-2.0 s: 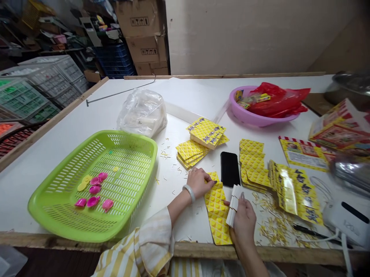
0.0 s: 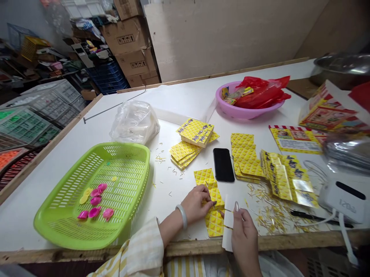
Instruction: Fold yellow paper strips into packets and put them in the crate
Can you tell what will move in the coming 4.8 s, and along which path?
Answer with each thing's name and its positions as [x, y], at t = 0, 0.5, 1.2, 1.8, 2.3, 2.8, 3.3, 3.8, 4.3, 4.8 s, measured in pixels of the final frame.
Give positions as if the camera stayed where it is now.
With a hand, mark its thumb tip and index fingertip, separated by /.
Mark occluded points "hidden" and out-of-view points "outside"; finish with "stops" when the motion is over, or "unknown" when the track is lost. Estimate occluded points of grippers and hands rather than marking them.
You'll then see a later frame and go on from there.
yellow printed strip with white back: [229, 222] [234, 214] [218, 182] [212, 180] [211, 179] [209, 182] [212, 188] [213, 190] stops
left hand: [215, 202]/[212, 207] [201, 187]/[193, 179] [211, 183]/[208, 186] [202, 185]/[204, 183] [211, 192]/[212, 195] [210, 194]/[213, 194] [211, 197]/[211, 196] [207, 197]/[207, 197] [203, 198]/[210, 194] [201, 196]/[205, 192]
right hand: [235, 210]/[233, 219] [236, 198]/[237, 207] [216, 179]/[221, 183] [214, 182]/[218, 183] [211, 180]/[214, 182] [208, 185]/[215, 177] [214, 202]/[216, 209] [214, 206]/[215, 214] [214, 208]/[211, 213] [213, 210]/[209, 214]

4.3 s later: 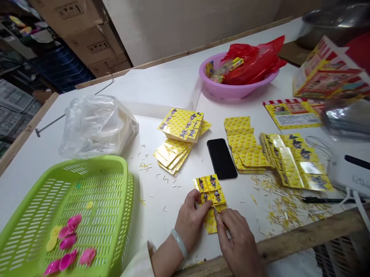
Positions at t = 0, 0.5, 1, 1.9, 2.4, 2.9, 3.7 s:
yellow printed strip with white back: [215, 195] [215, 196] [214, 195] [219, 205] [218, 207] [219, 206] hidden
left hand: [205, 206]/[211, 200] [201, 204]/[206, 198] [202, 214]/[211, 200] [205, 211]/[212, 203] [205, 210]/[212, 202] [205, 208]/[211, 199] [207, 206]/[215, 197]
right hand: [219, 218]/[217, 225] [219, 219]/[214, 225] [220, 218]/[213, 220] [221, 201]/[211, 189] [224, 205]/[216, 206] [222, 204]/[209, 192] [220, 207]/[207, 196]

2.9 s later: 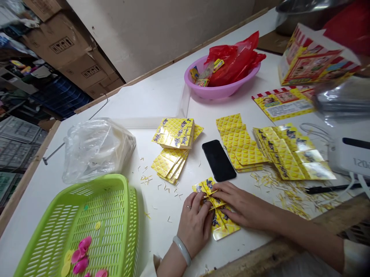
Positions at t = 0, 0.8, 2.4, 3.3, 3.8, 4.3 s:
yellow patterned paper strip: [216, 209] [213, 209] outside hidden hidden hidden
yellow patterned paper strip: hidden hidden hidden hidden [242, 142] [247, 149]
right hand: [224, 207]/[210, 197] [223, 211]/[208, 202] outside outside [248, 167]/[251, 148] [255, 177]/[238, 170]

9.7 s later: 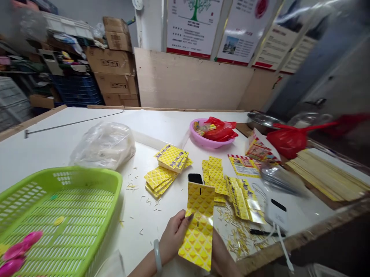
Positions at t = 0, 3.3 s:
yellow patterned paper strip: [198, 225] [180, 236]
left hand: [192, 216]/[192, 226] [213, 228]/[230, 228]
right hand: [204, 219]/[192, 220] [228, 269]/[225, 251]

